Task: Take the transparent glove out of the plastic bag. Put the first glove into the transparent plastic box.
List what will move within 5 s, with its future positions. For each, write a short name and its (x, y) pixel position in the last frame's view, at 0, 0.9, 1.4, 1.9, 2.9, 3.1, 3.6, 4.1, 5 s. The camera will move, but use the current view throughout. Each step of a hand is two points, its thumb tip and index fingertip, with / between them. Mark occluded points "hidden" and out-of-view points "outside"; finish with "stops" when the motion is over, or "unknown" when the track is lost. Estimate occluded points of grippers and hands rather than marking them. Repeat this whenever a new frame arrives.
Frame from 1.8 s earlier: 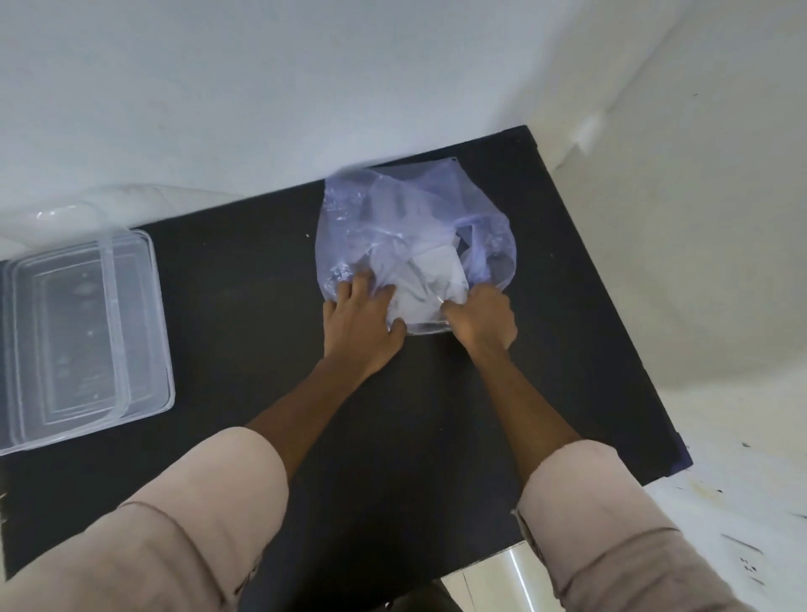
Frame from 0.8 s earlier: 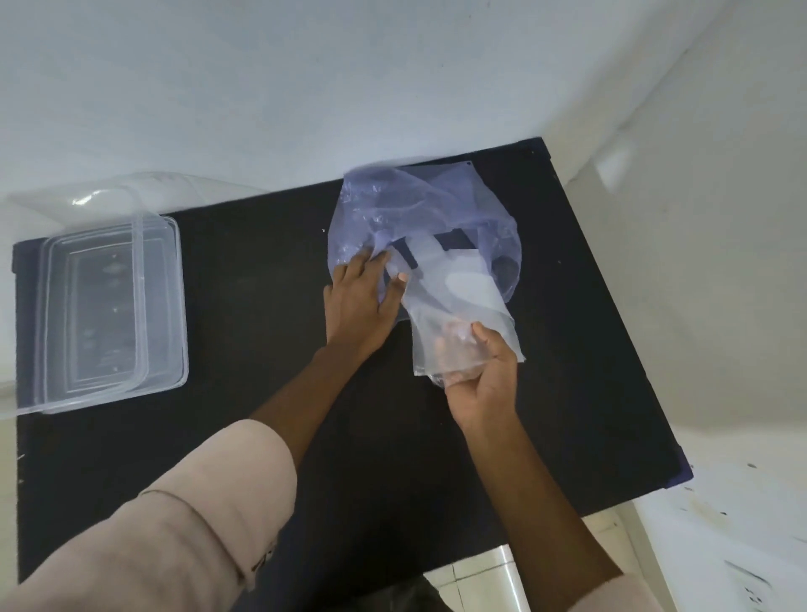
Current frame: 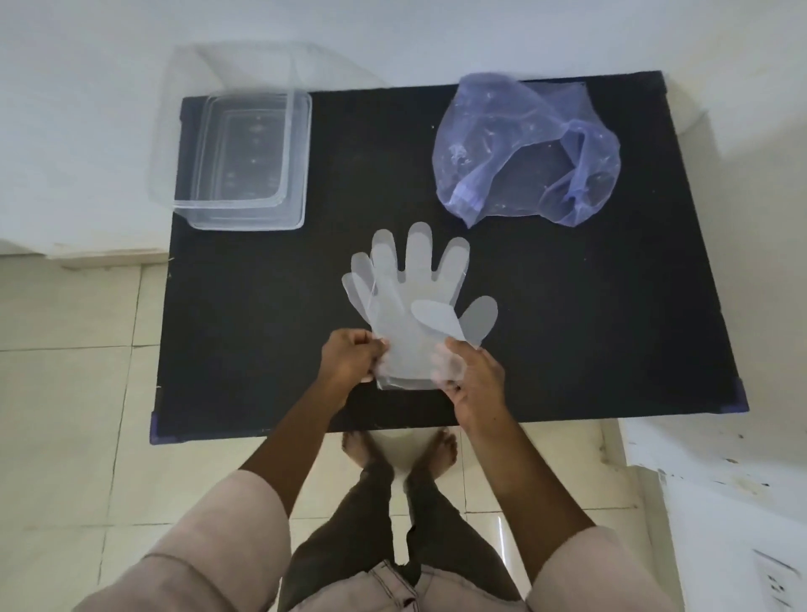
transparent plastic glove: (416, 315) (361, 310) (362, 304) (371, 296) (399, 189) (383, 163) (347, 133) (326, 165) (344, 150)
transparent plastic glove: (417, 321) (373, 316) (375, 312) (376, 326) stops
left hand: (384, 340)/(385, 349) (325, 344)/(329, 355) (317, 342)/(328, 336) (359, 394)/(350, 346) (419, 119)/(417, 84) (421, 65)/(427, 71) (375, 61)/(390, 68) (303, 84)/(320, 93) (280, 84)/(282, 80)
right hand: (442, 342)/(450, 341) (366, 355)/(406, 327) (356, 333)/(360, 339) (398, 277)/(398, 280) (438, 61)/(428, 75) (453, 15)/outside (437, 133)/(403, 56) (365, 108)/(350, 81) (398, 41)/(388, 44)

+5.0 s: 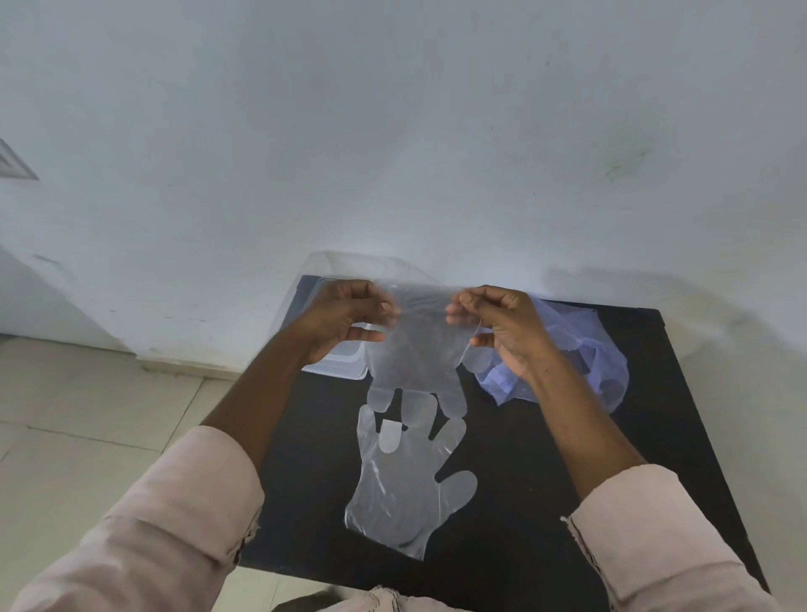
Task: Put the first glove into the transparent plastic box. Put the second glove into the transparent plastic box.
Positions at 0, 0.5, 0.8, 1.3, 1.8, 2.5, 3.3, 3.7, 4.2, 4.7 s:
transparent plastic glove: (419, 347) (350, 348) (326, 326) (326, 297) (326, 213) (340, 286) (341, 325) (336, 313) (333, 325) (333, 325)
left hand: (390, 307)/(391, 304) (320, 282)/(331, 296) (294, 267)/(305, 278) (299, 233)/(307, 241) (295, 166)/(303, 166) (310, 299)/(311, 303) (304, 352)/(308, 349) (318, 323)/(331, 313) (335, 285)/(340, 284) (373, 392)/(382, 392)
right hand: (462, 296)/(456, 297) (385, 295)/(377, 299) (354, 282)/(343, 283) (354, 243)/(344, 245) (355, 175)/(339, 168) (335, 297)/(337, 303) (341, 353)/(343, 352) (330, 318)/(330, 311) (359, 290)/(359, 288) (400, 397)/(399, 394)

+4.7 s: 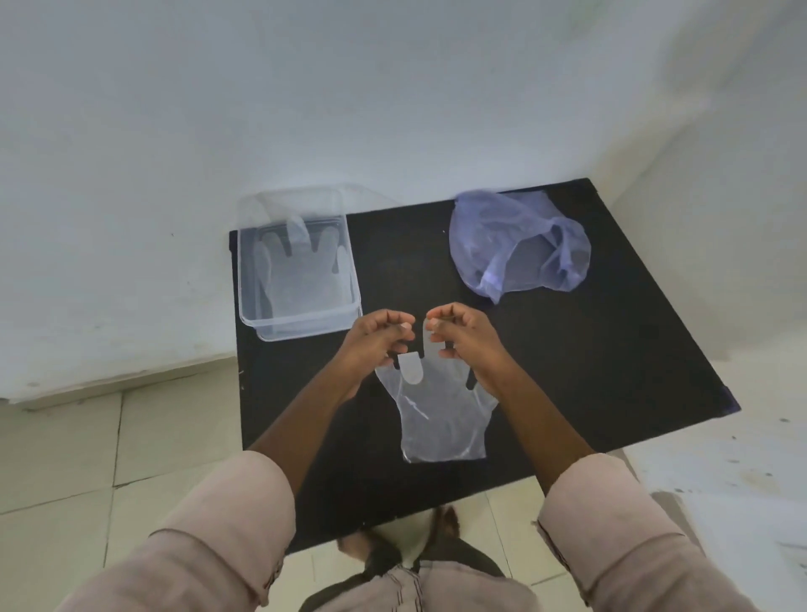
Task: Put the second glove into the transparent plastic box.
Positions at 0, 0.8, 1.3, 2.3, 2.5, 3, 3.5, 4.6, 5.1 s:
transparent plastic glove: (439, 404) (431, 392) (436, 383) (437, 369) (437, 369) (437, 379) (420, 367) (307, 230) (262, 136)
left hand: (406, 327)/(416, 325) (388, 439)/(394, 417) (425, 450)/(411, 408) (423, 403)/(422, 401) (415, 401)/(413, 398) (424, 398)/(418, 377) (390, 352)/(398, 354) (253, 153)/(257, 153) (197, 75)/(205, 71)
right hand: (434, 323)/(429, 321) (466, 429)/(469, 437) (468, 406)/(472, 410) (476, 399)/(486, 353) (475, 372)/(472, 365) (472, 364)/(469, 362) (453, 343)/(448, 349) (328, 149)/(317, 145) (278, 65)/(279, 76)

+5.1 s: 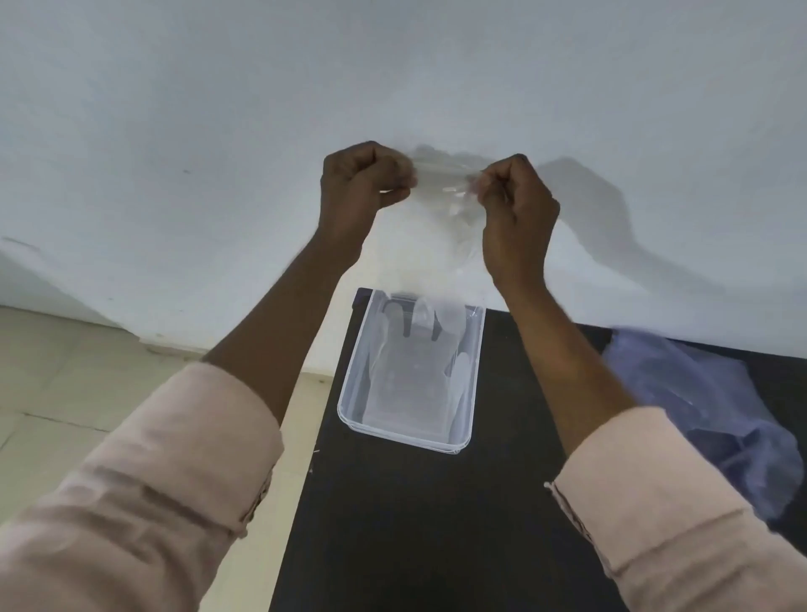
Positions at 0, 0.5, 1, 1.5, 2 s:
transparent plastic glove: (431, 233) (419, 286) (418, 322) (417, 352) (416, 363)
left hand: (396, 177)/(406, 178) (389, 319)/(390, 322) (398, 365)/(400, 367) (397, 393)/(402, 386) (388, 419)/(399, 396)
right hand: (487, 185)/(482, 196) (449, 333)/(444, 338) (427, 367)/(429, 370) (422, 393)/(421, 380) (424, 399)/(429, 381)

